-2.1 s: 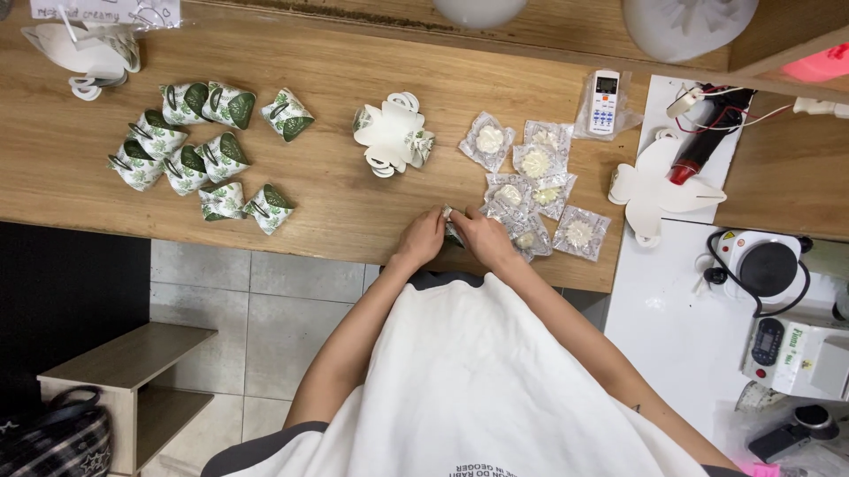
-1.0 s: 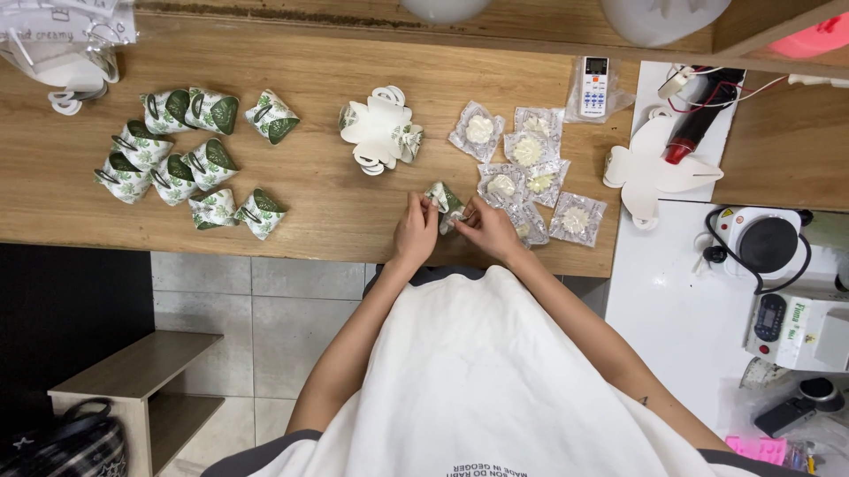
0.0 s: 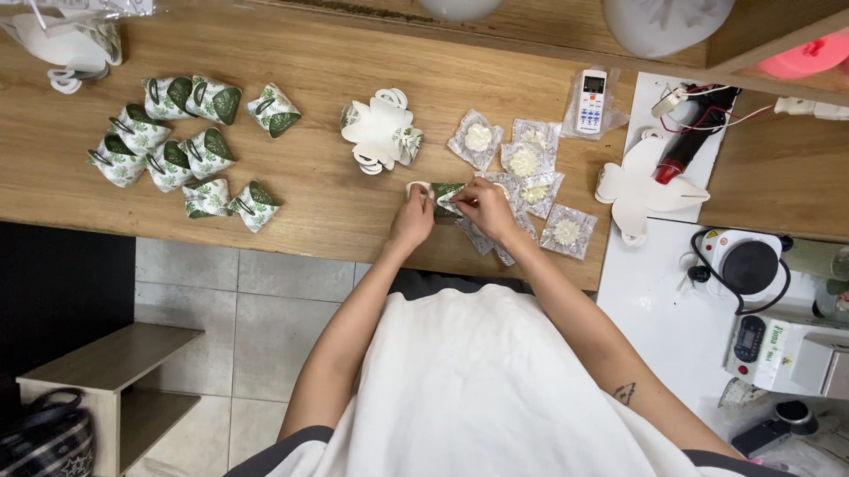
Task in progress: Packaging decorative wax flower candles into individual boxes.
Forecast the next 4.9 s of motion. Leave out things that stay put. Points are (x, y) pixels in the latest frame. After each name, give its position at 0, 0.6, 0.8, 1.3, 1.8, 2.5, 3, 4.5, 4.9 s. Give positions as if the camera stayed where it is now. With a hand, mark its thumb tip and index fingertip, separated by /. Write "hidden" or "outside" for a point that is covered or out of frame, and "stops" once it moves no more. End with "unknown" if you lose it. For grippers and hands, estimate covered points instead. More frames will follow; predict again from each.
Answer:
green leaf-print paper box: (443, 199) (448, 198) (450, 201) (454, 209) (457, 196) (412, 185) (412, 185) (419, 195) (411, 198)
wrapped white daisy candle: hidden hidden hidden (452, 206) (451, 221) (502, 191) (501, 213) (527, 176) (537, 166)
left hand: (429, 197)/(424, 189) (444, 200)/(443, 197) (440, 194)/(439, 193) (446, 235)/(450, 185) (447, 245)/(455, 179) (485, 160)/(488, 166) (491, 175)/(493, 166) (422, 207)/(408, 184) (398, 212)/(395, 201)
right hand: (457, 205)/(452, 198) (460, 209)/(459, 205) (454, 215)/(459, 192) (489, 215)/(486, 204) (465, 216)/(471, 208) (536, 178)/(534, 179) (516, 178)/(517, 181) (565, 172)/(554, 171) (535, 211)/(548, 203)

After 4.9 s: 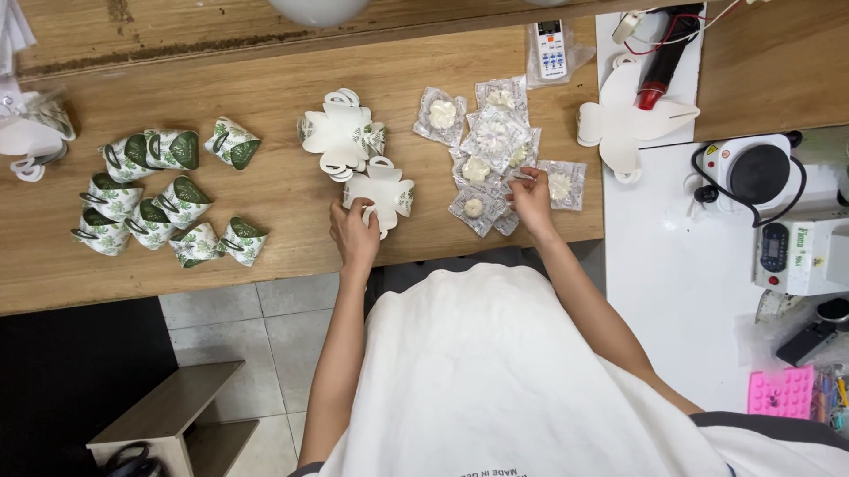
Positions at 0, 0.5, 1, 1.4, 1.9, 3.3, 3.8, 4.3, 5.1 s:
green leaf-print paper box: (382, 196) (381, 218) (343, 130) (345, 136) (347, 123) (345, 122) (370, 138) (370, 138) (341, 129)
left hand: (373, 213)/(367, 203) (355, 219)/(356, 206) (332, 134)/(328, 118) (318, 136)/(322, 122) (338, 134)/(326, 125) (368, 131)/(363, 117) (368, 155)/(388, 111) (362, 168)/(384, 101) (253, 135)/(215, 94)
right hand: (512, 180)/(524, 169) (489, 179)/(492, 164) (388, 145)/(380, 108) (389, 162)/(382, 134) (386, 156)/(372, 109) (387, 157)/(380, 144) (406, 160)/(378, 139) (413, 175)/(396, 162) (441, 177)/(428, 159)

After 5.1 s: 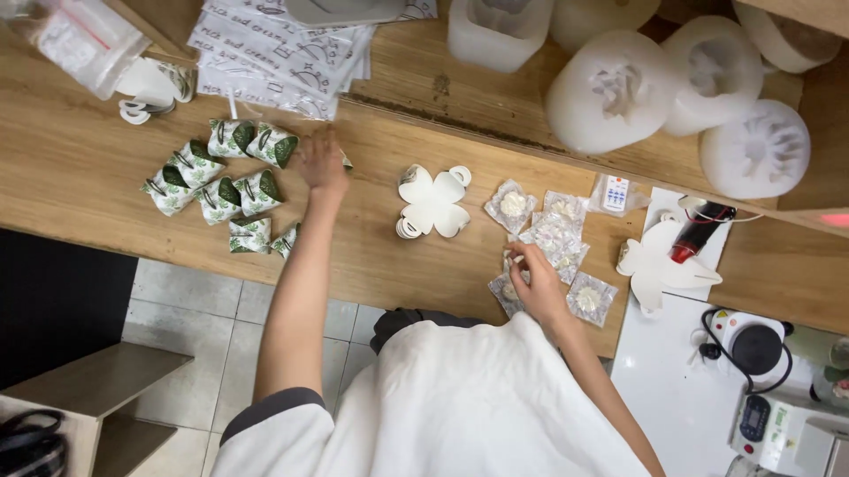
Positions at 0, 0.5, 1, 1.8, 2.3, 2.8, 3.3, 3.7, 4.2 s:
green leaf-print paper box: (332, 159) (392, 215) (450, 290) (444, 285) (448, 280) (445, 271) (443, 273) (441, 273) (450, 264)
left hand: (340, 166)/(326, 124) (393, 232)/(389, 199) (454, 307)/(449, 265) (443, 282)/(438, 284) (444, 281)/(440, 280) (456, 284)/(448, 279) (458, 293)/(447, 280) (468, 299)/(451, 279) (458, 297)/(455, 287)
right hand: (511, 265)/(507, 247) (514, 283)/(521, 258) (462, 292)/(466, 262) (458, 295)/(462, 287) (460, 294)/(466, 287) (459, 300)/(466, 280) (469, 288)/(458, 267) (455, 285)/(447, 274) (474, 275)/(475, 269)

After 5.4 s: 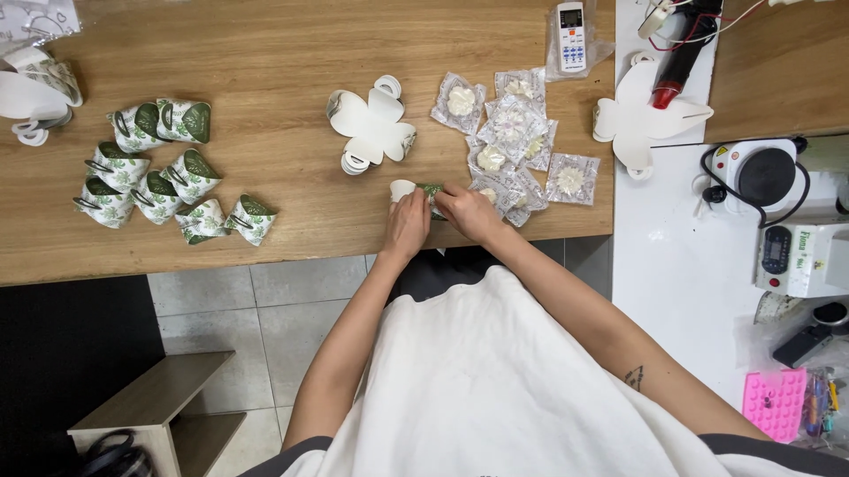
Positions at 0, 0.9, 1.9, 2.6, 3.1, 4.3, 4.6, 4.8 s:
green leaf-print paper box: (424, 197) (424, 197) (430, 191) (430, 204) (372, 104) (375, 107) (293, 58) (159, 29)
stack of unfolded paper boxes: (370, 127) (370, 127) (370, 127) (370, 127) (370, 127) (372, 107) (287, 58) (153, 29)
wrapped cream flower candle: hidden (421, 200) (540, 155) (546, 144) stops
left hand: (428, 199)/(424, 198) (418, 223)/(406, 190) (423, 235)/(417, 166) (427, 238)/(420, 175) (385, 141)/(386, 106) (360, 134)/(350, 125) (272, 89)/(278, 93) (163, 45)/(168, 47)
right hand: (438, 206)/(441, 202) (468, 198)/(464, 187) (571, 158)/(572, 152) (473, 210)/(465, 200) (412, 147)/(413, 127) (449, 159)/(453, 136) (465, 159)/(468, 137) (461, 156)/(465, 134)

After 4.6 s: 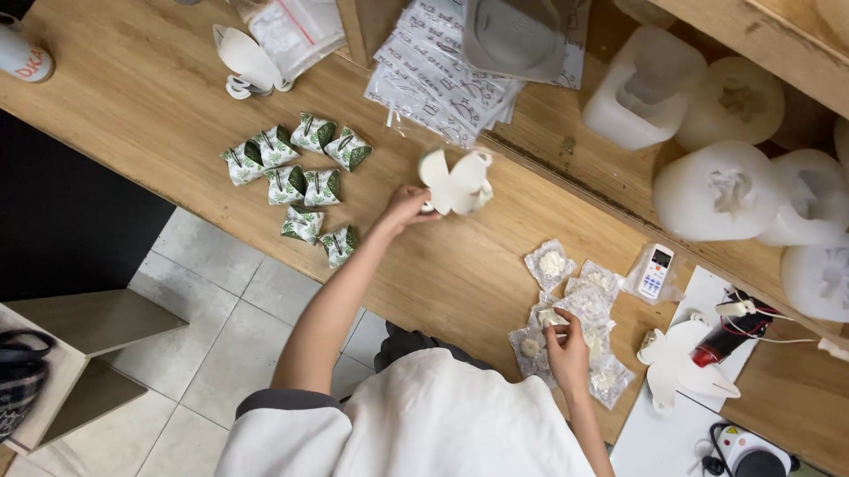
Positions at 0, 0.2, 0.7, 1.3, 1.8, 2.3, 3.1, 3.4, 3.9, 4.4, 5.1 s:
green leaf-print paper box: (455, 182) (380, 114) (323, 85) (332, 97) stops
green leaf-print paper box: (348, 148) (348, 148) (348, 148) (348, 148) (386, 168) (499, 293) (496, 300) (495, 300) (494, 303) stops
stack of unfolded paper boxes: (455, 182) (380, 114) (323, 85) (331, 99) stops
left hand: (430, 192)/(428, 195) (379, 127)/(378, 127) (329, 103)/(311, 112) (347, 108)/(312, 101) (389, 188)/(386, 153) (490, 309)/(503, 277) (489, 296)/(481, 289) (487, 297)/(488, 289) (489, 298)/(487, 294) (485, 301)/(482, 299) (492, 303)/(488, 302)
right hand: (547, 327)/(556, 311) (546, 323)/(556, 308) (543, 330)/(551, 314) (529, 320)/(541, 305) (531, 320)/(539, 303) (503, 310)/(510, 297) (510, 320)/(500, 301) (508, 321)/(499, 305) (509, 325)/(500, 307) (507, 322)/(511, 315) (510, 321)/(514, 315)

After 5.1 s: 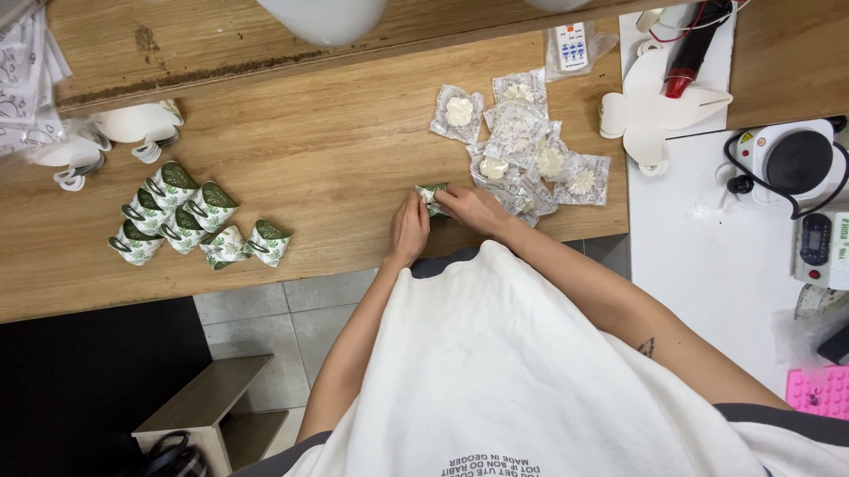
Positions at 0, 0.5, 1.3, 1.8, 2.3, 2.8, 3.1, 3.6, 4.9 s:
green leaf-print paper box: (431, 199) (431, 192) (421, 185) (409, 188) (418, 180) (437, 189) stops
left hand: (423, 201)/(421, 201) (425, 196)/(422, 194) (420, 194)/(413, 194) (446, 211)/(443, 206) (428, 200)/(425, 196) (436, 183)/(432, 187) (431, 181)/(427, 182) (423, 177)/(422, 175) (440, 233)/(437, 164)
right hand: (442, 207)/(440, 199) (445, 204)/(449, 193) (459, 228)/(446, 211) (423, 187)/(411, 185) (438, 188)/(441, 184) (447, 194)/(452, 189) (444, 194)/(446, 188) (441, 203)/(443, 169) (457, 184)/(460, 181)

